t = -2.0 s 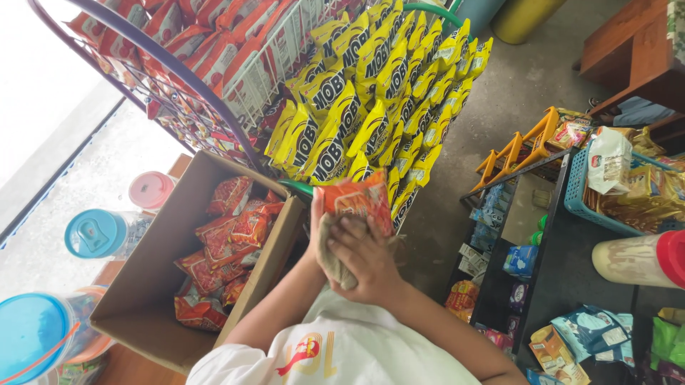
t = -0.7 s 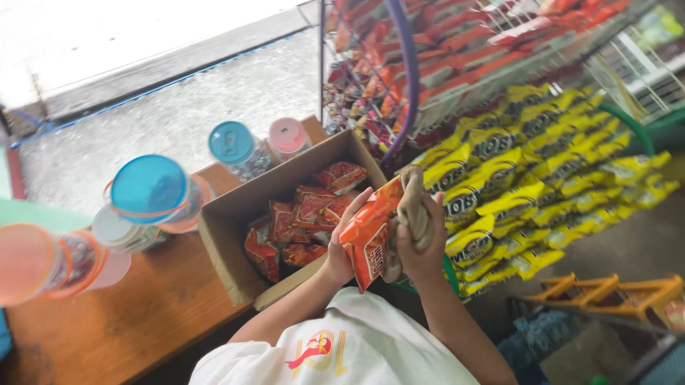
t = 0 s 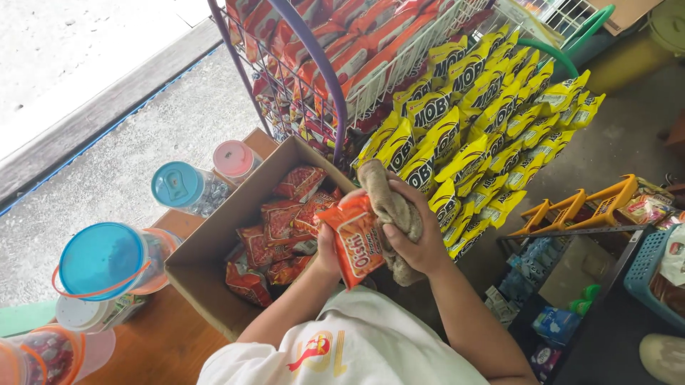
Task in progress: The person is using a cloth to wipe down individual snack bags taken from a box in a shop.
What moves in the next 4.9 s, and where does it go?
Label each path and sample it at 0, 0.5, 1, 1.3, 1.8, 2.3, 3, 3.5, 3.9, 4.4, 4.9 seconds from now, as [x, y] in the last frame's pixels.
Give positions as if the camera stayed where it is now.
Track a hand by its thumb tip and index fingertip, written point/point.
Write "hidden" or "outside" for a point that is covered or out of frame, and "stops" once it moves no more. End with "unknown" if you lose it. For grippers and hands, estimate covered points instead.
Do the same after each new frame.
beige wiping cloth: [393, 214] [406, 218] [388, 209] [310, 195] [289, 207] [289, 207] [289, 207] [289, 207] [289, 207] [289, 207] [270, 217]
orange Oishi snack bag: [354, 237] [362, 212] [342, 243] [240, 274] [272, 274] [352, 202] outside outside outside outside hidden
left hand: [315, 229]/[357, 186] [315, 209]/[353, 166] [328, 204]/[347, 183] [232, 253]/[248, 218] [287, 263]/[276, 211] [334, 214]/[328, 181] [356, 151]/[372, 144] [284, 187]/[288, 179] [280, 191]/[284, 185] [271, 206]/[269, 203] [291, 237]/[279, 223]
right hand: [383, 226]/[390, 185] [391, 244]/[415, 210] [381, 227]/[398, 192] [320, 202]/[328, 176] [296, 277]/[270, 237] [376, 201]/[374, 171] outside outside outside outside [304, 234]/[280, 215]

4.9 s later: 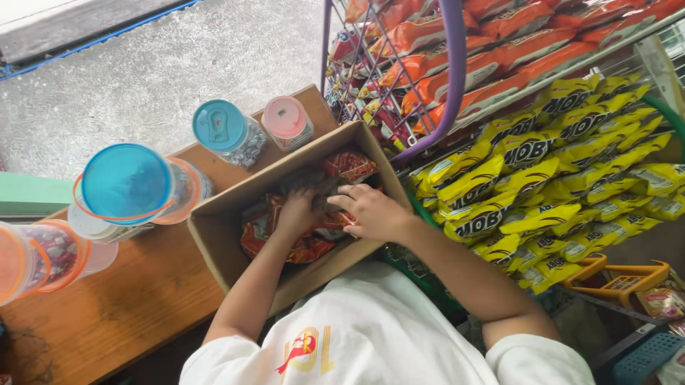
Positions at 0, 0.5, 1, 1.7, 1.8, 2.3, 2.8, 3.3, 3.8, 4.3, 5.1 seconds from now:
beige wiping cloth: [312, 189] [389, 224] [398, 253] [420, 284] [425, 276] [434, 274] [428, 259] [419, 278] [428, 287] [447, 267] [447, 282]
orange Oishi snack bag: [337, 220] [337, 220] [367, 216] [581, 308] [609, 325] [585, 319] [530, 365] [480, 361] [531, 365] outside [614, 384]
left hand: [322, 214]/[315, 194] [327, 209]/[326, 214] [320, 204]/[319, 202] [377, 261]/[395, 226] [383, 268]/[403, 243] [399, 247]/[417, 245] [395, 258]/[397, 254] [383, 261]/[374, 260] [389, 264]/[395, 252] [397, 241]/[399, 245] [418, 256]/[419, 258]
right hand: [349, 233]/[332, 204] [392, 231]/[401, 210] [392, 266]/[408, 244] [386, 272]/[418, 258] [403, 265]/[424, 251] [404, 281]/[421, 248] [408, 252]/[420, 234] [408, 277]/[422, 235] [429, 282]/[432, 261] [434, 255]/[443, 246] [438, 260]/[449, 253]

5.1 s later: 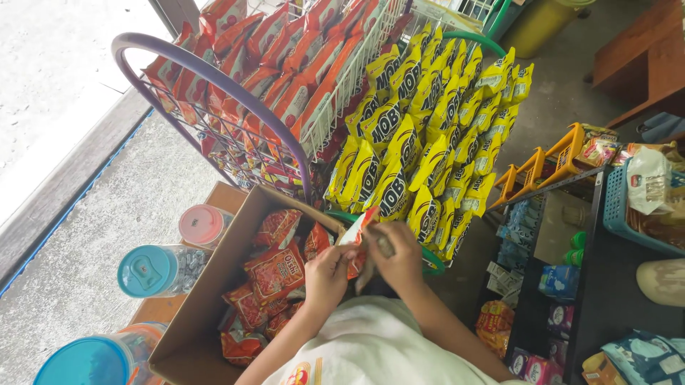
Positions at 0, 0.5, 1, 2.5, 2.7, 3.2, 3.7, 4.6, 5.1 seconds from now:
beige wiping cloth: [377, 252] [378, 247] [375, 252] [368, 242] [364, 247] [377, 237] [389, 241] [375, 242] [398, 226]
orange Oishi snack bag: [356, 242] [354, 239] [353, 237] [343, 256] [346, 259] [357, 258] [353, 256] [351, 259] [343, 253]
left hand: [352, 249]/[355, 250] [352, 247]/[355, 249] [352, 248]/[354, 250] [350, 260]/[337, 237] [353, 267]/[343, 247] [360, 267]/[347, 250] [354, 263]/[342, 246] [352, 270]/[346, 256] [340, 258]/[332, 248]
right hand: [369, 240]/[370, 229] [368, 240]/[374, 229] [363, 245]/[368, 235] [363, 242]/[363, 220] [349, 248]/[351, 229] [369, 235]/[369, 224] [378, 235]/[377, 225] [367, 241]/[365, 234] [392, 222]/[395, 211]

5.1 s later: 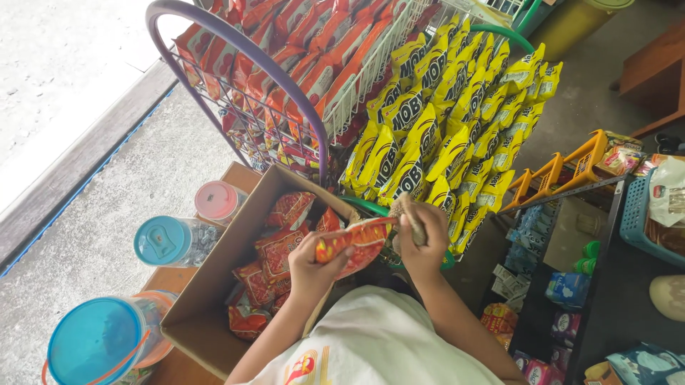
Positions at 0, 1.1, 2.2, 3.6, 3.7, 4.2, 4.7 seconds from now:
beige wiping cloth: [411, 221] [397, 230] [362, 251] [357, 231] [358, 248] [357, 240] [353, 257]
orange Oishi snack bag: [354, 245] [358, 255] [318, 235] [319, 227] [311, 221] [309, 218] [266, 218]
left hand: [351, 250]/[343, 239] [338, 241]/[334, 247] [297, 226]/[300, 229] [313, 230]/[309, 231] [289, 221]/[288, 225] [273, 219]/[278, 219] [233, 232]/[234, 226]
right hand: [405, 218]/[409, 207] [390, 234]/[396, 211] [356, 260]/[359, 240] [328, 262]/[333, 233] [321, 283]/[321, 267] [340, 255]/[349, 239] [361, 244]/[378, 207]

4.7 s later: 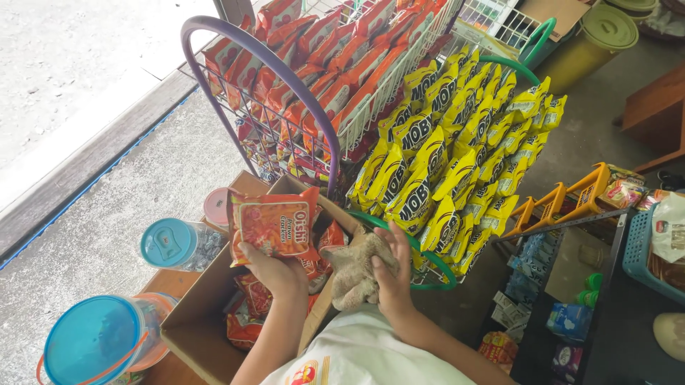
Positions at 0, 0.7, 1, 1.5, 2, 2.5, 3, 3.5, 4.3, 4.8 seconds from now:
beige wiping cloth: [358, 269] [381, 256] [364, 278] [381, 252] [347, 266] [361, 253] [361, 247] [370, 249] [376, 244] [358, 245]
orange Oishi snack bag: [274, 226] [338, 248] [339, 285] [342, 265] [345, 252] [338, 277] [335, 281] [342, 279] [360, 283] [353, 280]
left hand: [241, 237]/[242, 231] [275, 264]/[244, 231] [347, 287]/[342, 267] [323, 248]/[336, 246] [322, 257]/[341, 245] [317, 259]/[332, 269] [307, 258]/[332, 245] [312, 269]/[341, 246] [351, 278]/[355, 253] [336, 263]/[349, 259]
right hand: [366, 257]/[384, 222] [375, 261]/[372, 243] [353, 282]/[351, 266] [375, 259]/[376, 239] [333, 270]/[333, 256] [343, 258]/[348, 244] [349, 257]/[354, 231] [363, 266]/[366, 236] [368, 250]/[377, 226] [349, 259]/[349, 234]

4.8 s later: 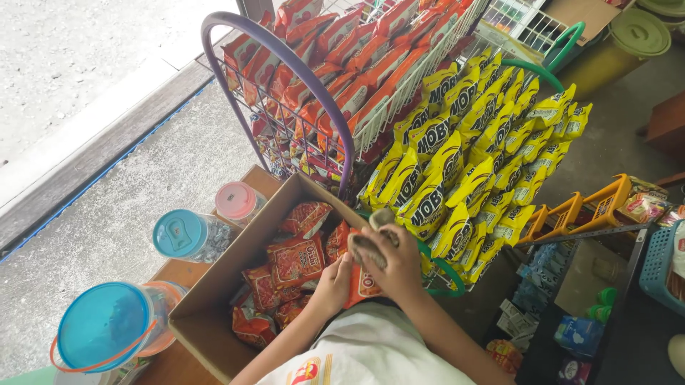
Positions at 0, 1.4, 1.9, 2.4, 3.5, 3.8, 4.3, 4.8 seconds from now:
beige wiping cloth: [370, 244] [350, 262] [359, 251] [364, 233] [387, 229] [407, 243] [399, 255] [378, 248]
orange Oishi snack bag: [363, 278] [340, 243] [346, 238] [350, 250] [349, 269] [347, 246] [356, 244] [351, 255]
left hand: [347, 260]/[360, 257] [324, 247]/[343, 242] [337, 247]/[348, 231] [360, 261]/[371, 248] [338, 268]/[357, 249] [314, 256]/[335, 234] [356, 270]/[343, 227] [358, 271]/[365, 252]
right hand: [360, 257]/[361, 232] [340, 273]/[339, 251] [345, 264]/[343, 243] [354, 242]/[360, 225] [380, 228]/[388, 215] [430, 222]/[415, 193] [398, 246]/[393, 214] [373, 251]/[374, 230]

